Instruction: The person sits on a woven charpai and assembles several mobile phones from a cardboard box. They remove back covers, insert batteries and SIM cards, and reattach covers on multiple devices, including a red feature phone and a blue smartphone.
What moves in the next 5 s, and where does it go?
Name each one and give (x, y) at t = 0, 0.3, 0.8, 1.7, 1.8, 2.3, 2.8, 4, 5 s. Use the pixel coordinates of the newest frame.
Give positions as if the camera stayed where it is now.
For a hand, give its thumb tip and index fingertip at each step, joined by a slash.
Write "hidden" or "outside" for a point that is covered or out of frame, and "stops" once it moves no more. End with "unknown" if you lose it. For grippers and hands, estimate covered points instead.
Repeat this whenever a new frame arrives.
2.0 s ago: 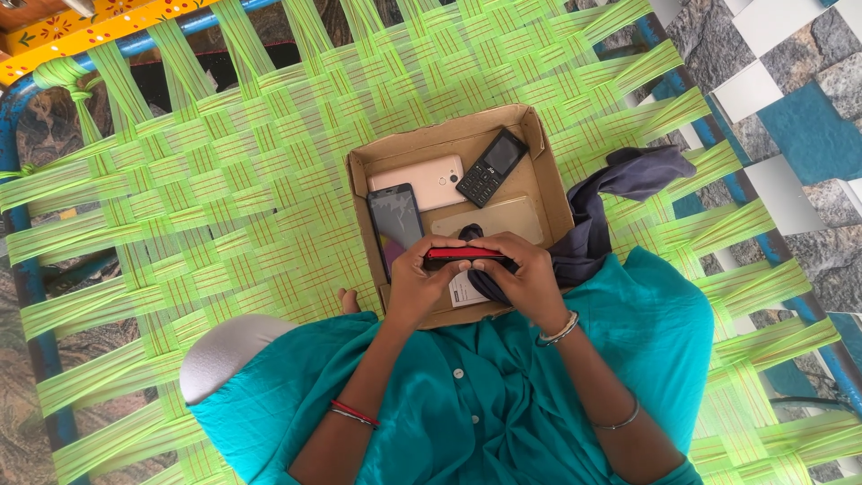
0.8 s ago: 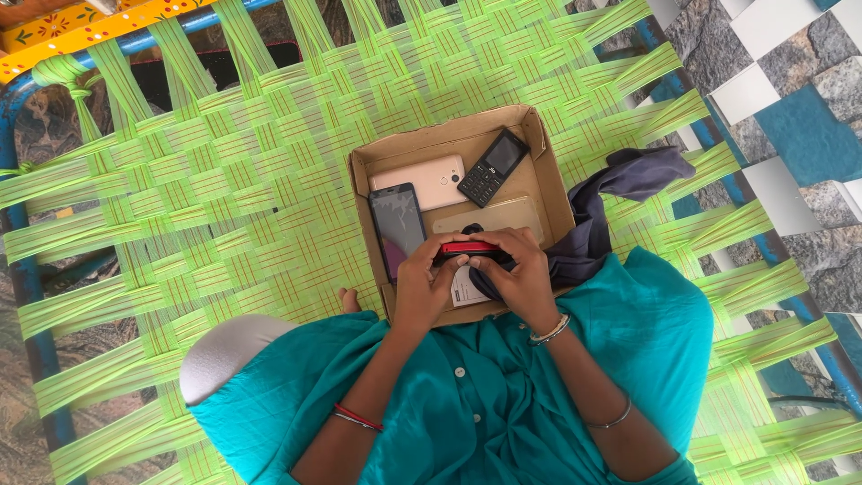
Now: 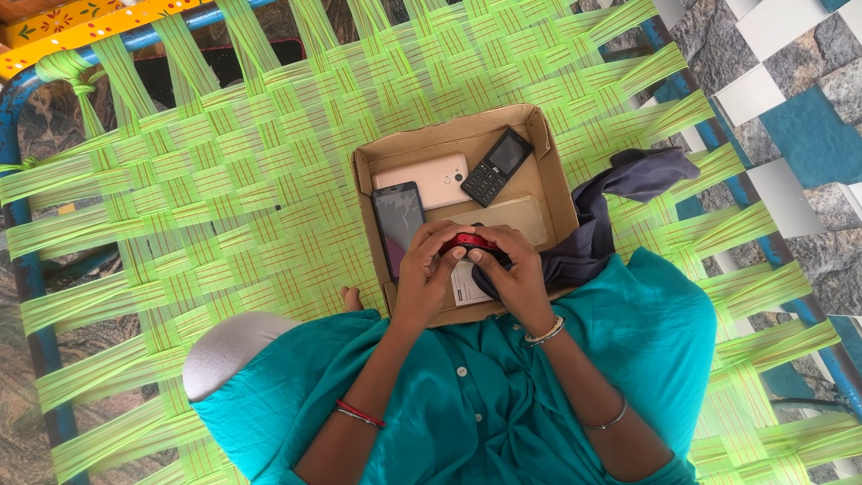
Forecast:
red and black feature phone: (470, 244) (471, 244) (465, 251) (460, 249) (464, 248) (517, 220) (505, 217) (500, 226) (500, 226)
left hand: (463, 250)/(470, 231) (466, 247)/(469, 228) (437, 236)/(441, 227) (443, 253)/(470, 262) (452, 259)/(461, 245) (468, 284)/(486, 256) (490, 307)/(485, 293) (486, 277)/(473, 242) (485, 280)/(462, 287)
right hand: (471, 254)/(474, 231) (472, 252)/(474, 238) (467, 255)/(463, 235) (456, 281)/(461, 234) (461, 279)/(470, 237) (521, 216)/(523, 197) (520, 213)/(540, 210) (505, 245)/(505, 242) (498, 248)/(498, 250)

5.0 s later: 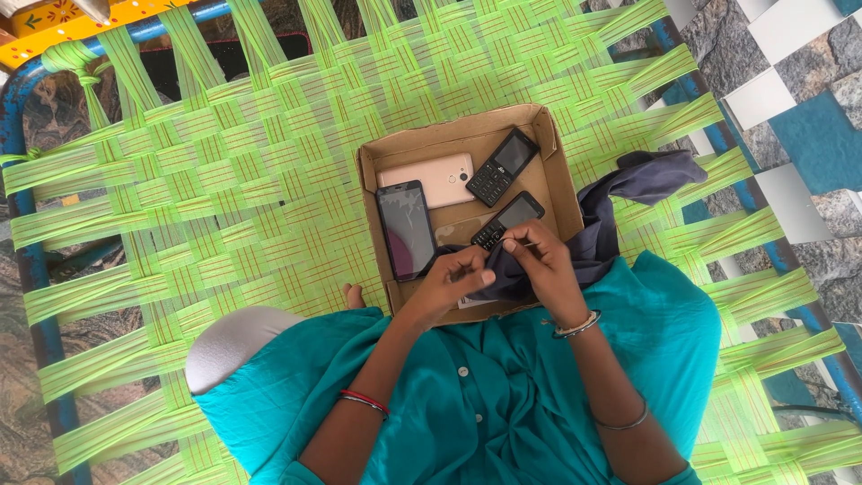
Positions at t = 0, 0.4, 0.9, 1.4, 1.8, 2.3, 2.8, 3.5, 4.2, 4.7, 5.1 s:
dark navy cloth: (598, 233) (596, 232) (595, 233) (598, 231) (597, 232) (598, 232) (591, 235) (591, 243) (612, 248) (600, 251) (600, 251)
blue smartphone: (407, 230) (407, 230) (407, 230) (407, 230) (407, 230) (417, 225) (428, 241) (442, 293) (457, 265) (447, 260) (448, 261)
blue phone back cover: hidden hidden hidden hidden hidden hidden (439, 233) (446, 280) (461, 259) stops
left hand: (492, 275)/(469, 282) (479, 254)/(471, 245) (477, 257)/(472, 245) (486, 261)/(495, 249) (450, 250)/(446, 234) (446, 243)/(412, 197) (445, 225)/(403, 185) (420, 245)/(458, 261) (458, 250)/(419, 222) (469, 263)/(402, 210) (474, 272)/(408, 205)
right hand: (506, 243)/(506, 245) (491, 265)/(489, 262) (491, 268)/(487, 264) (507, 249)/(484, 242) (501, 244)/(482, 243) (489, 253)/(478, 242) (488, 261)/(486, 237) (489, 277)/(490, 255) (485, 274)/(488, 261) (485, 306)/(473, 288) (483, 316)/(473, 291)

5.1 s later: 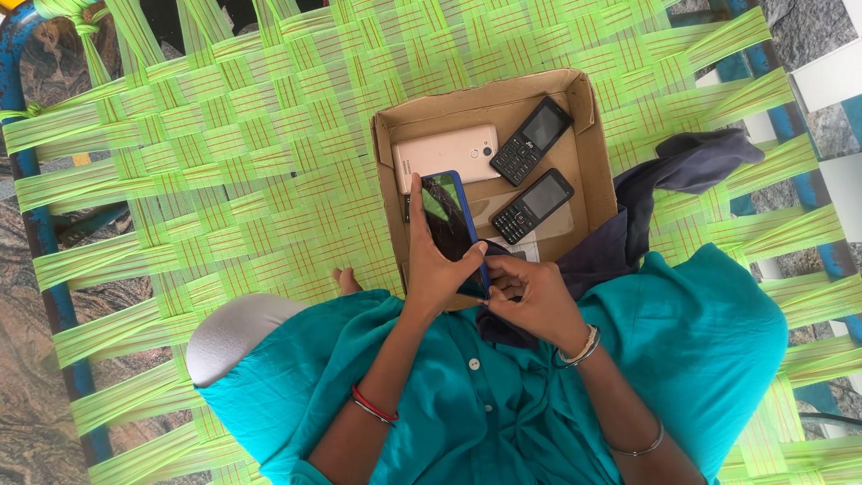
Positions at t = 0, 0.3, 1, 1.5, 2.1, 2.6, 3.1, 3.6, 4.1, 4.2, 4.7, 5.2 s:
blue phone back cover: (470, 230) (472, 232) (462, 235) (472, 233) (470, 232) (472, 231) (476, 234) (486, 231) (451, 234) stops
left hand: (483, 246)/(415, 171) (479, 247)/(415, 173) (473, 246)/(419, 180) (482, 249)/(428, 176) (479, 244)/(425, 174) (482, 246)/(425, 174) (484, 251)/(428, 177) (450, 236)/(433, 179) (459, 220)/(441, 205) (451, 217)/(436, 207) (465, 226)/(432, 202) (468, 229)/(430, 202)
right hand: (492, 292)/(482, 265) (487, 294)/(478, 264) (481, 298)/(469, 256) (486, 299)/(470, 258) (487, 298)/(473, 256) (489, 296)/(471, 263) (486, 299)/(475, 270) (505, 280)/(492, 238) (476, 301)/(472, 249) (481, 293)/(472, 252) (490, 291)/(478, 255) (486, 293)/(481, 258)

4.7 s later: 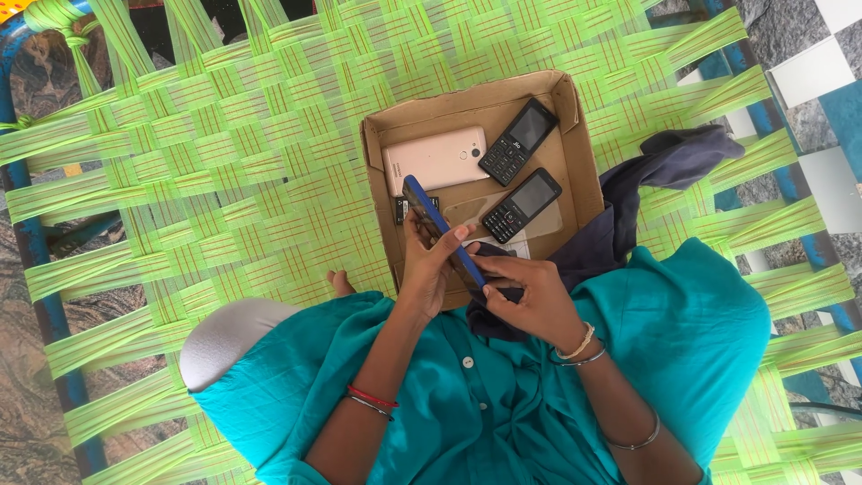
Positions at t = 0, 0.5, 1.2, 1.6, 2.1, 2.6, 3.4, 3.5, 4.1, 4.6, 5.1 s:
blue smartphone: (444, 234) (444, 234) (448, 235) (455, 229) (459, 226) (459, 227) (485, 243) (486, 243) (489, 237) (470, 254) (480, 254)
blue phone back cover: (448, 233) (449, 232) (455, 234) (459, 229) (461, 226) (463, 227) (488, 243) (490, 243) (501, 237) (472, 254) (491, 254)
left hand: (462, 227)/(429, 204) (465, 231)/(426, 204) (471, 237)/(427, 201) (491, 279)/(431, 205) (486, 279)/(435, 207) (485, 280)/(445, 206) (495, 301)/(475, 224) (497, 300)/(472, 226) (505, 302)/(475, 220) (485, 270)/(455, 198) (500, 283)/(465, 203)
right hand: (487, 292)/(475, 256) (484, 294)/(478, 259) (494, 288)/(486, 259) (494, 281)/(491, 254) (492, 282)/(492, 252) (503, 276)/(498, 247) (488, 273)/(491, 213) (494, 274)/(496, 214) (507, 266)/(511, 213) (489, 274)/(484, 242) (496, 267)/(494, 229)

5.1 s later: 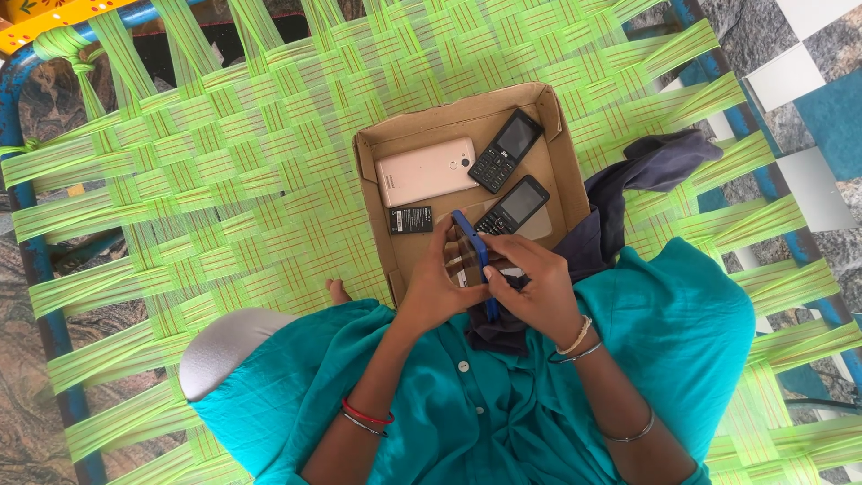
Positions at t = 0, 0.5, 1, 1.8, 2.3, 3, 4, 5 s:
blue smartphone: (473, 260) (477, 257) (484, 257) (446, 245) (439, 249) (432, 260) (435, 238) (458, 253)
blue phone back cover: (483, 260) (493, 255) (501, 256) (454, 243) (447, 245) (503, 210) (425, 231) (425, 231)
left hand: (493, 288)/(457, 212) (494, 288)/(469, 215) (497, 291)/(470, 214) (441, 237)/(414, 199) (421, 227)/(414, 191) (415, 233)/(447, 224) (397, 228)/(420, 217) (349, 192)/(381, 160)
right hand: (487, 272)/(485, 235) (495, 270)/(496, 234) (502, 273)/(501, 236) (479, 303)/(472, 239) (478, 289)/(477, 249) (556, 217)/(559, 213) (480, 244)/(484, 230) (464, 285)/(483, 228)

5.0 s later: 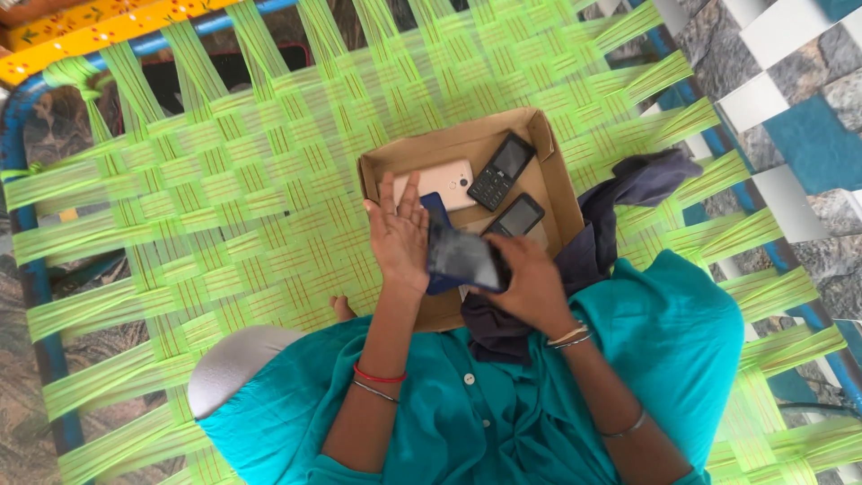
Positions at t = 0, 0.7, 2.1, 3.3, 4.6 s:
blue smartphone: (467, 259) (527, 252) (502, 235) (496, 242) (464, 218)
left hand: (364, 199)/(392, 170) (369, 200)/(391, 167) (524, 255)/(509, 226) (494, 262)/(476, 213) (462, 228)/(468, 224)
right hand: (473, 289)/(492, 234) (484, 270)/(502, 208) (545, 241)/(496, 251) (498, 275)/(494, 230) (467, 274)/(504, 207)

